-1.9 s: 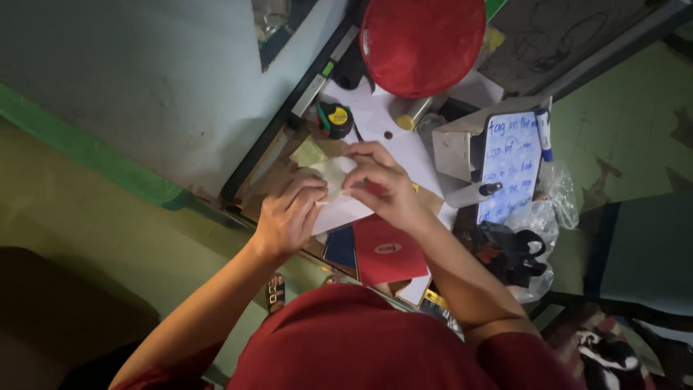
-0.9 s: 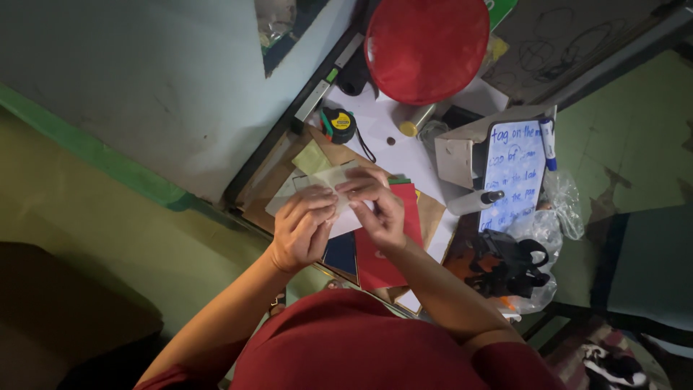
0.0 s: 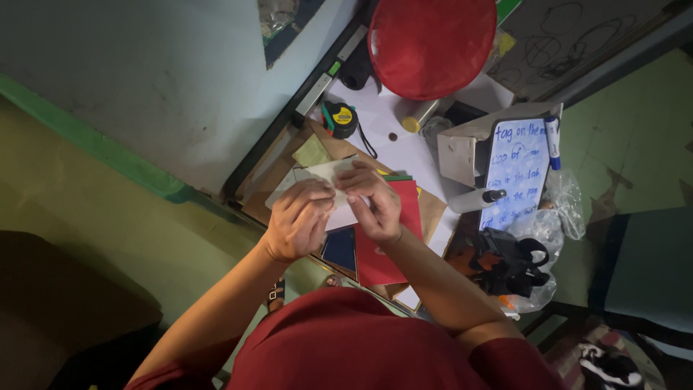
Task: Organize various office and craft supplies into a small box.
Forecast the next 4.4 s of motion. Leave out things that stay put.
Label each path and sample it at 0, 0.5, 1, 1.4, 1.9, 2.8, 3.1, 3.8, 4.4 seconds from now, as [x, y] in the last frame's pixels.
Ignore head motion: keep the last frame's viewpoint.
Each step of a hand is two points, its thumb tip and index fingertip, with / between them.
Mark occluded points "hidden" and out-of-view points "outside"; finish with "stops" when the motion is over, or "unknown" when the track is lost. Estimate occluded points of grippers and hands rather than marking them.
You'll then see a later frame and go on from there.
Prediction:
white closed cardboard box: [334, 193] [335, 193] [337, 194] [339, 195] [337, 191] [334, 194] [338, 186] [330, 199] [349, 224]
left hand: [332, 206]/[329, 204] [334, 207]/[328, 206] [351, 223]/[328, 218] [352, 226]/[312, 194] [342, 232]/[307, 154] [339, 229]/[305, 155] [340, 233]/[306, 157] [332, 231]/[303, 154] [331, 255]/[342, 183]
right hand: [349, 194]/[350, 193] [349, 200]/[351, 197] [368, 207]/[334, 156] [360, 214]/[329, 165] [345, 245]/[320, 184] [319, 235]/[319, 163] [319, 265]/[306, 205] [331, 257]/[356, 197] [336, 266]/[406, 214]

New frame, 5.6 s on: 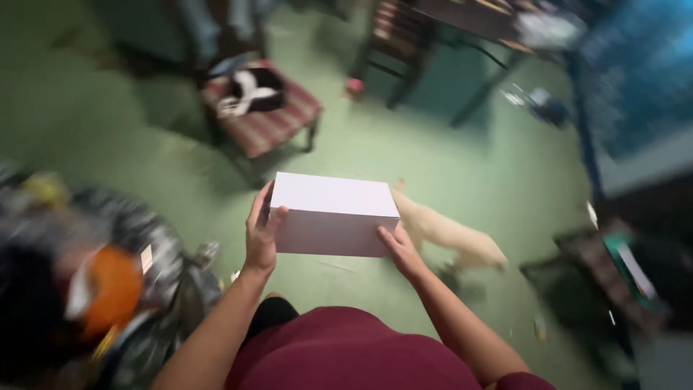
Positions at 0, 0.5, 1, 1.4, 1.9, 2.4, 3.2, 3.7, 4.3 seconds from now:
white closed cardboard box: [334, 213] [425, 173] [519, 274] [603, 368] outside outside outside outside outside
left hand: [282, 206]/[277, 182] [400, 149]/[403, 136] [515, 241]/[522, 244] [593, 337]/[611, 337] outside outside outside outside outside
right hand: [382, 230]/[377, 217] [430, 212]/[476, 196] [493, 313]/[540, 337] outside outside outside outside outside outside

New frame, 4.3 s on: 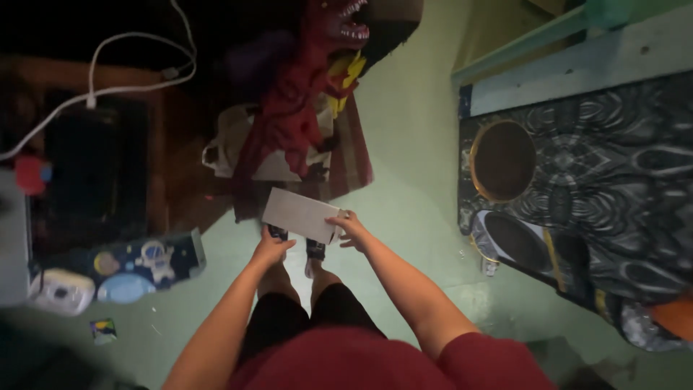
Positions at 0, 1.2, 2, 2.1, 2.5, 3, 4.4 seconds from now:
white closed cardboard box: [303, 214] [282, 189] [307, 180] [314, 185] hidden hidden hidden
left hand: [294, 241]/[265, 222] [277, 180]/[267, 165] [318, 178]/[300, 150] [362, 185]/[359, 161] [551, 247]/[550, 241] outside outside
right hand: [328, 218]/[349, 209] [285, 220]/[276, 225] [335, 228]/[339, 231] [362, 237]/[364, 236] [518, 279]/[511, 275] outside outside

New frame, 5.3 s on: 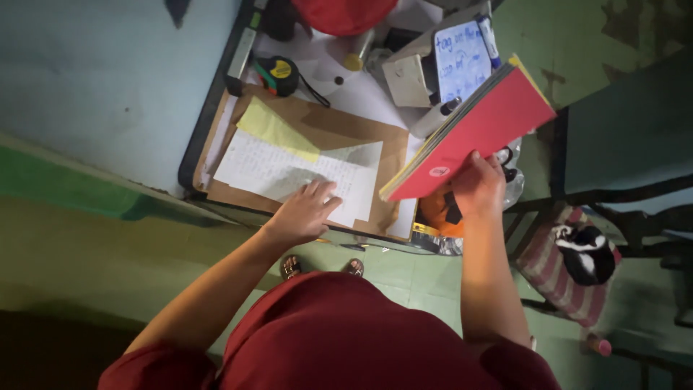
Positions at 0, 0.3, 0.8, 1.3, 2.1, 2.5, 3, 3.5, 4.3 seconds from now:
stack of notebooks with red cover: [471, 128] [460, 173] [451, 182] [335, 164] [320, 170] [320, 170] [320, 170] [320, 170] [329, 213]
brown envelope with loose papers: [303, 168] [309, 165] [314, 163] [314, 163] [316, 164] [319, 168] [318, 180] [324, 199] [341, 239]
left hand: [322, 220]/[338, 198] [343, 225]/[356, 199] [345, 185]/[344, 151] [260, 172]/[235, 148] [247, 153]/[227, 134] [245, 170]/[231, 150] [219, 193]/[219, 192] [314, 244]/[326, 237] [324, 264]/[319, 255]
right hand: [475, 154]/[477, 136] [474, 170]/[459, 164] [465, 177]/[451, 172] [347, 142]/[350, 121] [394, 197]/[408, 176] [404, 204]/[412, 201] [403, 216]/[403, 205] [400, 261]/[395, 247] [489, 285]/[458, 282]

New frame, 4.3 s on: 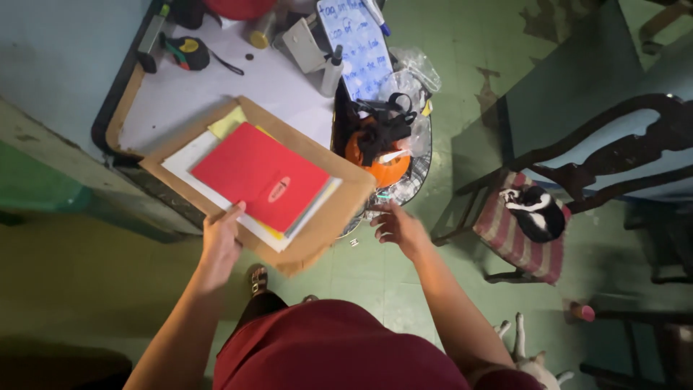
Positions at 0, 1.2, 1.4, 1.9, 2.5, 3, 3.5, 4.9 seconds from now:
stack of notebooks with red cover: [260, 178] [230, 121] [230, 121] [230, 121] [230, 121] hidden hidden hidden
brown envelope with loose papers: [260, 184] [211, 119] stops
small whiteboard with blue marker: [355, 46] [355, 46] [352, 54] [354, 54] outside [236, 127] [219, 116] [190, 111]
small open cardboard box: [305, 46] [305, 46] [305, 46] [305, 46] [305, 46] [305, 46] [305, 46] [270, 92]
left hand: [239, 201]/[237, 197] [262, 153]/[273, 177] [282, 121]/[295, 132] [293, 139]/[297, 139] [284, 132]/[291, 131] [178, 139]/[198, 132] [220, 137]/[180, 131] [218, 108]/[227, 102]
right hand: [394, 200]/[374, 209] [373, 85]/[370, 88] [386, 65]/[389, 62] [391, 48]/[386, 53] outside [248, 68]/[249, 69] [243, 80]/[233, 55] [301, 91]/[304, 100]

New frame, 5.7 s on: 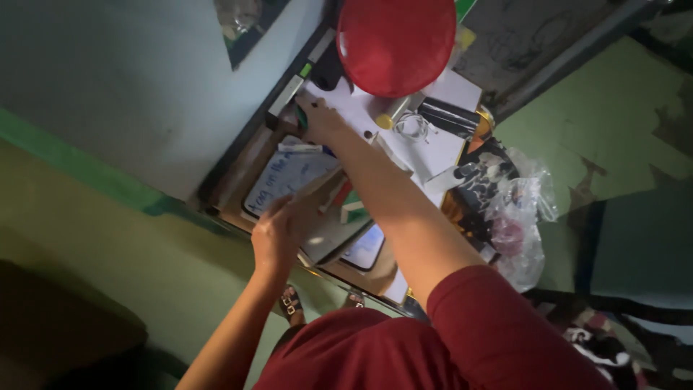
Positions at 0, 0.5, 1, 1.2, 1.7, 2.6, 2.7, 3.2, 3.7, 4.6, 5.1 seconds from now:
small open cardboard box: [341, 208] [332, 203] [338, 194] [340, 195] [342, 199] [342, 187] [341, 187] [338, 197] [336, 209] [376, 369] hidden
green and black tape measure: [303, 116] [332, 136] [307, 220] [303, 226] hidden hidden hidden hidden hidden hidden hidden
crumpled green packet: [355, 206] [355, 206] [355, 206] [355, 206] [387, 145] [341, 214] [342, 214] [341, 229] [340, 218] [340, 218] hidden
orange highlighter: [342, 193] [342, 193] [342, 193] [342, 193] [342, 193] [336, 190] [336, 189] [350, 180] [367, 186] outside outside
white marker with red cap: [456, 124] [456, 124] [456, 124] [456, 124] [456, 124] [397, 145] [391, 148] [360, 158] [386, 140] outside outside
left hand: [290, 218]/[293, 201] [288, 215]/[288, 191] [295, 215]/[294, 186] [291, 212]/[297, 197] [314, 216]/[312, 207] [326, 239]/[341, 211] [343, 243]/[348, 203] [354, 259]/[344, 215] [332, 235]/[323, 220] outside outside
right hand: [303, 142]/[298, 97] [337, 168]/[334, 119] [304, 243]/[295, 208] [323, 223]/[311, 192] [398, 166]/[402, 137] [344, 186]/[331, 177] [351, 193]/[333, 176] [342, 195]/[333, 177] [370, 174]/[357, 170] outside outside

